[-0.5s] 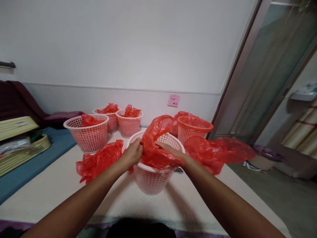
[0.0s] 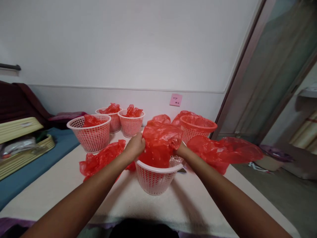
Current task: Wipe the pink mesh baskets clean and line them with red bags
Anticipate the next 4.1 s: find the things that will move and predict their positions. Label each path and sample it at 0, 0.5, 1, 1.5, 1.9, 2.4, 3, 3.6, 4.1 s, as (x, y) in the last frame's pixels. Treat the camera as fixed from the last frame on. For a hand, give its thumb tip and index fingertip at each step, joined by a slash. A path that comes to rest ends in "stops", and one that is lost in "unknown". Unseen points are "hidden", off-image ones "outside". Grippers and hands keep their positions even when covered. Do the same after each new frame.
red plastic bag: (159, 141) (160, 145) (167, 142) (165, 143) (159, 155) (157, 148) (163, 159) (166, 154) (165, 156)
pale pink mesh basket: (156, 173) (157, 173) (158, 173) (156, 171) (158, 170) (157, 169) (161, 172) (165, 168) (166, 170)
left hand: (145, 138)/(145, 140) (143, 148)/(140, 150) (153, 136)/(155, 121) (173, 169)/(172, 161) (170, 195)/(164, 189) (178, 179)/(179, 159) (152, 171)/(149, 176) (172, 176)/(170, 177) (155, 175)/(150, 178)

